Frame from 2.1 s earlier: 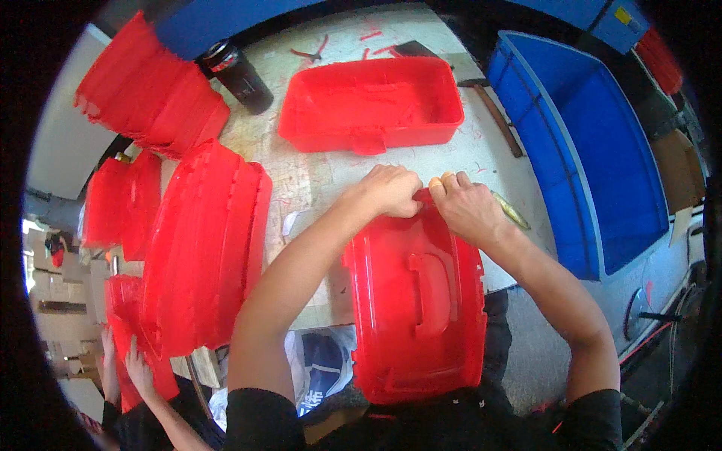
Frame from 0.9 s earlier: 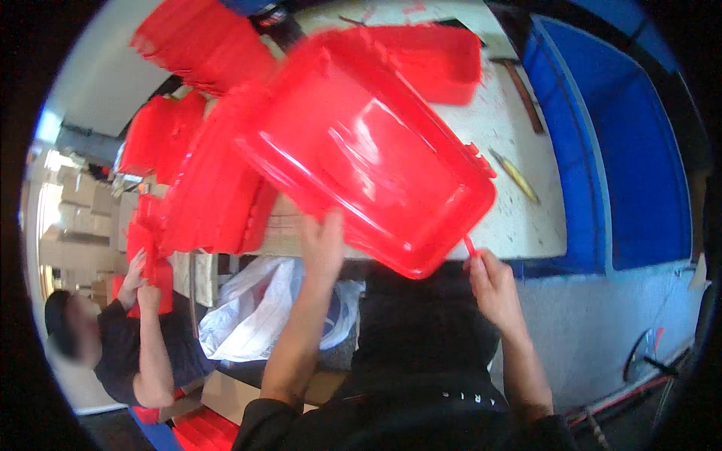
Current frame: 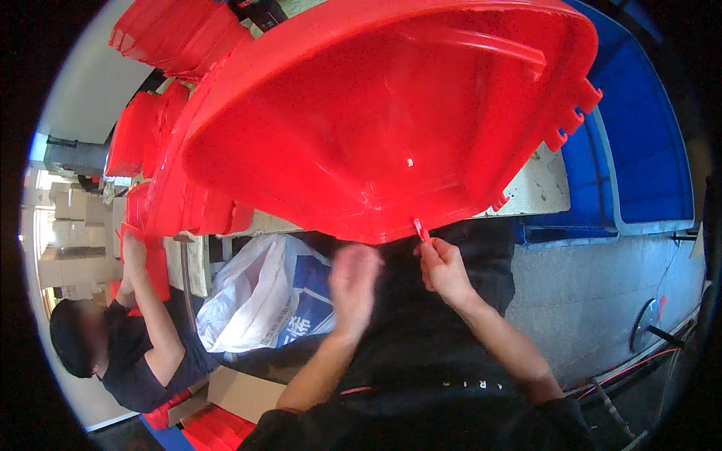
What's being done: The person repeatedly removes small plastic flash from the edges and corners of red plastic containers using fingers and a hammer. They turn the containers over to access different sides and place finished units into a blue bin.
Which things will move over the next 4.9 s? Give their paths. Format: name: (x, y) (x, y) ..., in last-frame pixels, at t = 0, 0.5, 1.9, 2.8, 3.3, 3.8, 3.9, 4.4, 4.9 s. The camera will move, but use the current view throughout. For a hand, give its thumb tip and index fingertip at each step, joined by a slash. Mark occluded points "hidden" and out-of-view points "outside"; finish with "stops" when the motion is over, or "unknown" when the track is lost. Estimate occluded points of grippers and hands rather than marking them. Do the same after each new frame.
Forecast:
red plastic toolbox lid: (389, 124) (391, 121) (414, 143) (466, 118) (463, 124) (413, 118) (403, 119) (363, 154) (369, 151)
wooden-handled hammer: hidden hidden hidden (427, 229) (425, 237) (585, 128) (549, 110) (525, 112) (525, 112)
left hand: (372, 243)/(367, 234) (402, 221)/(420, 238) (402, 229)/(407, 228) (409, 223)/(419, 226) (413, 227)/(418, 221) (391, 219)/(408, 220) (389, 228)/(404, 226) (417, 245)/(447, 247) (376, 234)/(368, 210)
right hand: (422, 241)/(418, 253) (456, 260)/(462, 259) (523, 66)/(522, 69) (445, 257)/(449, 233) (441, 260)/(447, 243) (576, 160)/(578, 146) (551, 131)/(557, 119) (447, 221)/(429, 213) (498, 132)/(494, 121)

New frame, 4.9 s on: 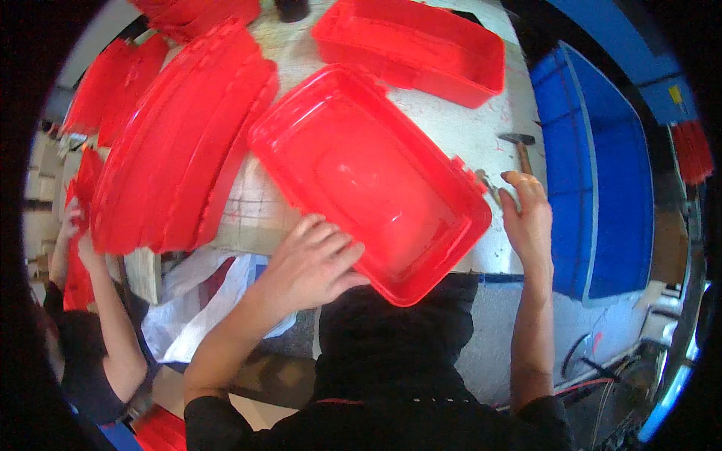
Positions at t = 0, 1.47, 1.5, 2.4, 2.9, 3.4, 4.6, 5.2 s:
red plastic toolbox lid: (370, 186) (403, 211) (403, 212) (409, 215) (394, 227) (384, 235) (325, 218) (400, 168)
yellow-handled trimming knife: (494, 192) (459, 225) (459, 225) (453, 270) (496, 232) (516, 231) (514, 281) (473, 214)
left hand: (364, 280)/(357, 250) (461, 175)/(460, 161) (460, 175)/(460, 161) (457, 167)/(456, 157) (463, 166)/(456, 157) (457, 159)/(460, 155) (300, 111)/(287, 102) (402, 98)/(385, 82)
right hand: (503, 196)/(502, 185) (494, 205)/(480, 210) (493, 205)/(479, 211) (479, 253)/(470, 259) (506, 221)/(505, 223) (506, 216)/(509, 221) (520, 285)/(525, 278) (506, 212)/(491, 222)

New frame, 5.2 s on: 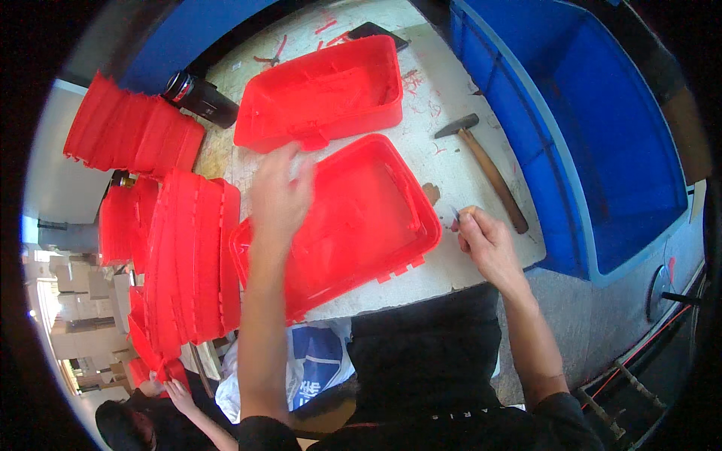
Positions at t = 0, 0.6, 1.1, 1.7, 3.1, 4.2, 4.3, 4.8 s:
red plastic toolbox lid: (338, 225) (350, 266) (352, 263) (375, 259) (360, 242) (122, 221) (123, 222) (172, 257)
yellow-handled trimming knife: (460, 220) (439, 205) (458, 259) (448, 194) (486, 268) (486, 193) stops
left hand: (306, 169)/(293, 160) (378, 183)/(354, 186) (381, 181)/(356, 184) (386, 178)/(365, 179) (382, 181)/(359, 177) (81, 248)/(76, 233) (79, 249)/(74, 233) (385, 304)/(388, 271)
right hand: (464, 217)/(457, 232) (439, 203)/(434, 222) (460, 260)/(460, 278) (454, 195)/(463, 199) (473, 273)/(484, 270) (460, 248)/(456, 230) (457, 253)/(454, 237) (520, 211)/(490, 192)

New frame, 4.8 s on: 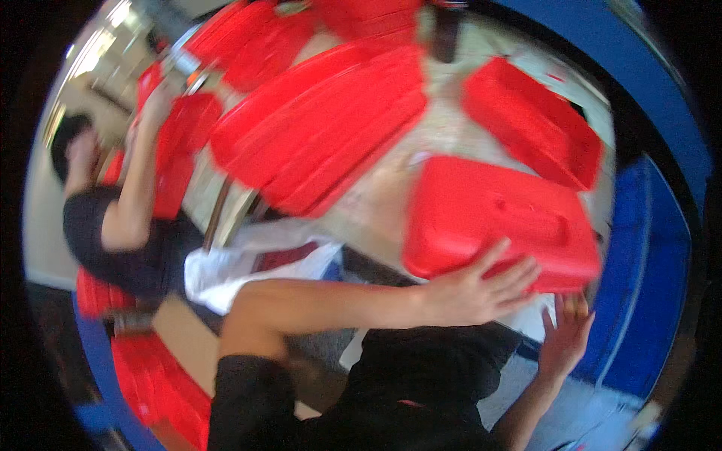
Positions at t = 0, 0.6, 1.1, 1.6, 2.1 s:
red plastic toolbox lid: (502, 223) (498, 247) (498, 247) (498, 247) (477, 281)
red plastic carry handle: hidden hidden hidden (548, 310) (541, 279)
left hand: (493, 313)/(529, 294) (295, 274)/(292, 274) (237, 265)/(239, 252) (499, 169)/(496, 157) (467, 181)/(459, 166)
right hand: (595, 318)/(581, 292) (488, 350)/(487, 344) (400, 337)/(398, 311) (527, 318)/(532, 306) (544, 285)/(532, 282)

